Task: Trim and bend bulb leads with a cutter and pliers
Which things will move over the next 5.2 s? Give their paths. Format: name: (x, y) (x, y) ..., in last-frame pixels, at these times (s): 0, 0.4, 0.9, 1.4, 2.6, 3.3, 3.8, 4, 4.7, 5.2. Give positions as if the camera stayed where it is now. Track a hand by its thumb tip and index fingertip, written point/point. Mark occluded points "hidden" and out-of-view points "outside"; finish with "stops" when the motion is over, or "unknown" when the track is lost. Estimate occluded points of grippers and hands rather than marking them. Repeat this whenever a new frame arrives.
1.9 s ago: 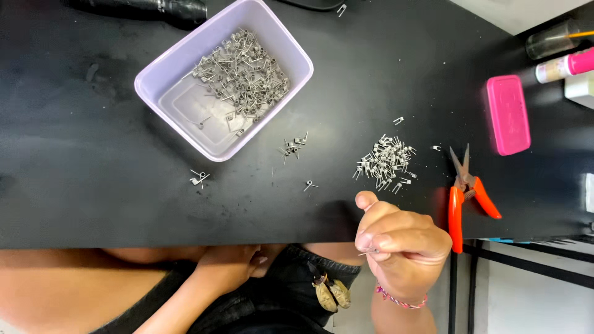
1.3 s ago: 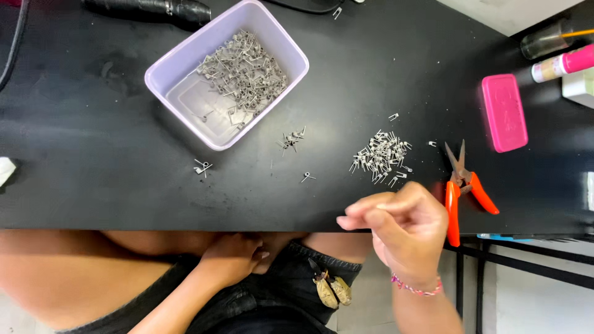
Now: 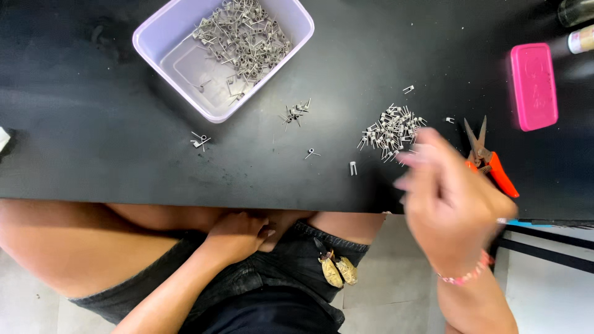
yellow-handled pliers: (334, 265) (334, 265) (334, 265) (334, 265) (334, 265) (368, 276) (364, 273) (366, 272) (363, 261) (360, 277)
red-handled metal rod tool: hidden hidden hidden (285, 241) (309, 285) (337, 254) (316, 254) (317, 252) (302, 241) (318, 256)
small wire coil with leads: (312, 152) (312, 152) (312, 152) hidden (348, 282) (348, 255) (337, 244) (338, 245) (322, 237) (328, 250)
left hand: (271, 232)/(262, 227) (272, 232)/(262, 229) (272, 229)/(262, 225) (289, 249)/(281, 245) (344, 285)/(335, 274) (340, 254)/(342, 251) (327, 253)/(331, 247) (328, 251)/(332, 248) (310, 241)/(311, 225) (314, 262)/(327, 250)
right hand: (439, 149)/(417, 137) (402, 164)/(395, 157) (388, 137)/(389, 151) (320, 154)/(319, 154) (358, 278)/(341, 263) (380, 292)/(382, 265) (364, 290)/(378, 283) (364, 290)/(377, 287) (359, 281)/(374, 273) (359, 292)/(373, 286)

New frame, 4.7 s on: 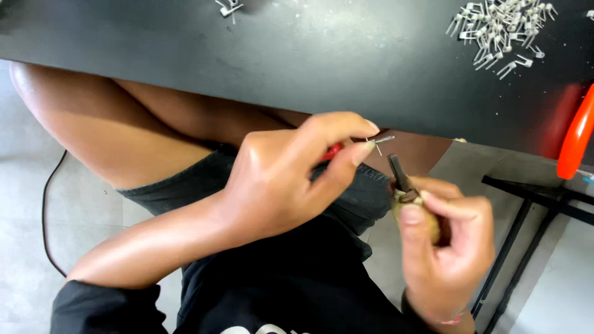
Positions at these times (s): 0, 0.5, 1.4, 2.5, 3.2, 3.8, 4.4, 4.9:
yellow-handled pliers: (408, 198) (400, 214) (398, 211) (405, 220) (404, 220) (401, 217) (411, 227) (395, 227)
red-handled metal rod tool: (348, 147) (366, 167) (368, 164) (377, 154) (350, 162) (364, 171) (329, 193) (327, 183)
small wire coil with leads: (376, 145) (379, 166) (379, 166) (384, 156) (383, 160) (376, 171) (368, 185) (359, 178)
left hand: (359, 148)/(363, 128) (360, 172)/(379, 164) (360, 168)/(376, 163) (380, 156)/(381, 141) (378, 166)/(381, 142) (346, 162)/(376, 167) (350, 195)/(367, 181) (348, 183)/(364, 169)
right hand: (409, 210)/(429, 205) (406, 222)/(424, 219) (412, 221)/(424, 213) (396, 227)/(422, 232) (397, 229)/(422, 231) (394, 226)/(419, 223) (422, 235)/(439, 220) (402, 236)/(420, 225)

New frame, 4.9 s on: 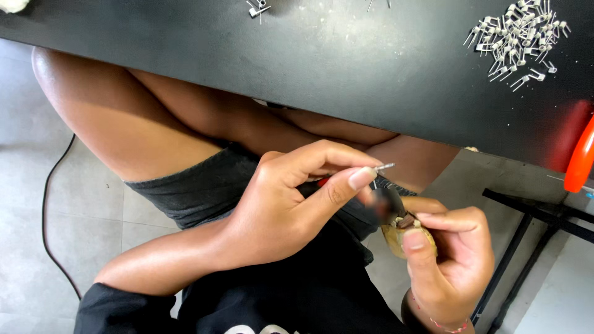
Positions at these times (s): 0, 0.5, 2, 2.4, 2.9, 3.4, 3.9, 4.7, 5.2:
yellow-handled pliers: (405, 226) (400, 223) (402, 222) (399, 216) (400, 220) (402, 216) (404, 220) (405, 215) (402, 211)
red-handled metal rod tool: (343, 177) (350, 173) (370, 163) (369, 154) (349, 162) (368, 156) (380, 180) (381, 171) (355, 177)
small wire coil with leads: (375, 173) (376, 171) (379, 167) (377, 157) (379, 163) (375, 159) (387, 178) (386, 172) (379, 172)
left hand: (365, 178)/(380, 165) (363, 182)/(374, 160) (368, 176)/(374, 154) (360, 153)/(373, 147) (366, 165)/(376, 143) (362, 155)/(372, 149) (377, 199)/(372, 174) (382, 183)/(375, 165) (355, 161)/(381, 171)
right hand: (412, 235)/(429, 225) (404, 234)/(419, 229) (397, 234)/(423, 227) (391, 226)/(413, 224) (396, 228)/(419, 228) (397, 225)/(419, 223) (405, 229)/(425, 225) (404, 223)/(423, 221) (397, 221)/(416, 215)

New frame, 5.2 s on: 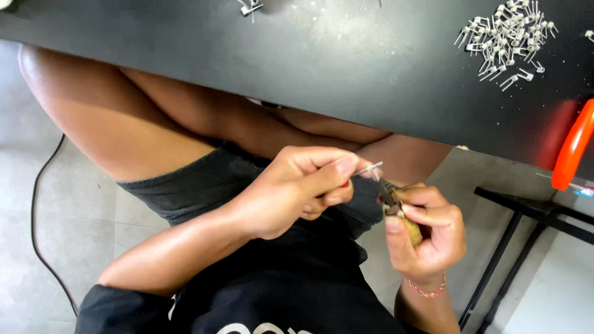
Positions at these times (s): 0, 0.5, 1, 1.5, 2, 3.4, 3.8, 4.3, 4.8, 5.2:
yellow-handled pliers: (397, 211) (398, 213) (400, 210) (402, 216) (404, 219) (407, 240) (421, 247) (363, 244) (384, 249) (399, 249)
red-handled metal rod tool: (351, 177) (349, 174) (367, 168) (376, 170) (384, 171) (388, 185) (391, 248) (378, 236) (375, 237) (364, 240)
small wire coil with leads: (374, 172) (384, 173) (382, 169) (382, 172) (388, 175) (388, 191) (392, 252) (384, 249) (381, 235) (368, 240)
left hand: (350, 161)/(377, 171) (362, 182)/(381, 159) (365, 167)/(370, 145) (361, 171)/(383, 164) (377, 175)/(393, 167) (370, 190)/(373, 184) (381, 251)/(379, 235) (371, 237)/(365, 233) (363, 225)/(362, 228) (359, 229)/(365, 233)
right hand: (392, 220)/(411, 214) (396, 226)/(418, 221) (396, 222)/(418, 217) (397, 227)/(419, 221) (403, 230)/(424, 226) (415, 248)/(428, 238) (432, 259)/(437, 242) (379, 251)/(355, 216) (377, 270)/(400, 254) (401, 270)/(410, 245)

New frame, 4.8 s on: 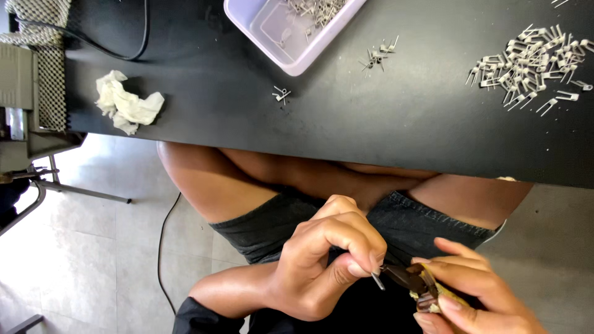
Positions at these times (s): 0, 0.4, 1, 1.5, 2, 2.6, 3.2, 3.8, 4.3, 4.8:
yellow-handled pliers: (427, 292) (442, 292) (434, 265) (414, 280) (403, 273) (401, 276) (406, 268) (419, 271) outside outside
red-handled metal rod tool: (374, 273) (375, 277) (377, 280) (336, 237) (333, 229) (336, 227) (341, 227) (330, 244) (360, 286) (342, 269)
small wire coil with leads: (379, 271) (379, 277) (368, 286) (362, 249) hidden hidden hidden hidden hidden hidden
left hand: (359, 262)/(367, 265) (368, 266)/(379, 270) (366, 270)/(379, 275) (361, 239)/(362, 246) (358, 226)/(359, 234) (362, 222)/(362, 231) (365, 226)/(365, 232) (352, 253)/(360, 253) outside/(393, 306) (333, 330)/(373, 291)
right hand: (424, 316)/(439, 297) (449, 318)/(452, 289) (449, 276)/(464, 269) (427, 297)/(448, 291) (419, 291)/(447, 283) (415, 293)/(442, 283) (418, 285)/(448, 282) (436, 295)/(456, 285) outside (413, 330)/outside

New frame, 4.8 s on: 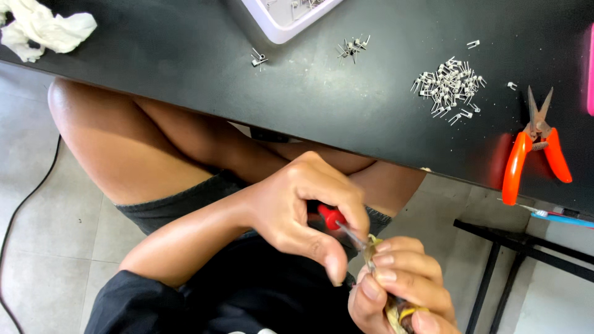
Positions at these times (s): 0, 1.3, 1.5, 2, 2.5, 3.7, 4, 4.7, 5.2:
yellow-handled pliers: (394, 299) (417, 266) (420, 266) (414, 265) (365, 219) (378, 224) stops
orange-handled cutter: (536, 139) (536, 139) (536, 139) (536, 139) (536, 139) (568, 187) (532, 193) (523, 169) (508, 155)
red-handled metal rod tool: (336, 221) (341, 209) (344, 214) (339, 215) (317, 210) (392, 147) (394, 138) (407, 128) (401, 127)
small wire coil with leads: hidden (373, 240) (373, 240) (373, 230) (373, 221) (442, 162) (446, 150) (464, 126) (458, 126)
left hand: (336, 275)/(359, 241) (360, 238)/(384, 233) (364, 245)/(383, 238) (367, 237)/(377, 239) (368, 230)/(371, 213) (440, 157)/(430, 156) (438, 139)/(441, 144) (447, 116)/(456, 125) (436, 114)/(450, 127)
right hand: (374, 281)/(422, 316) (381, 263)/(409, 248) (382, 264)/(411, 250) (358, 262)/(398, 251) (360, 218)/(363, 200) (476, 206)/(491, 161) (450, 202)/(466, 152) (437, 205)/(466, 155) (429, 205)/(452, 156)

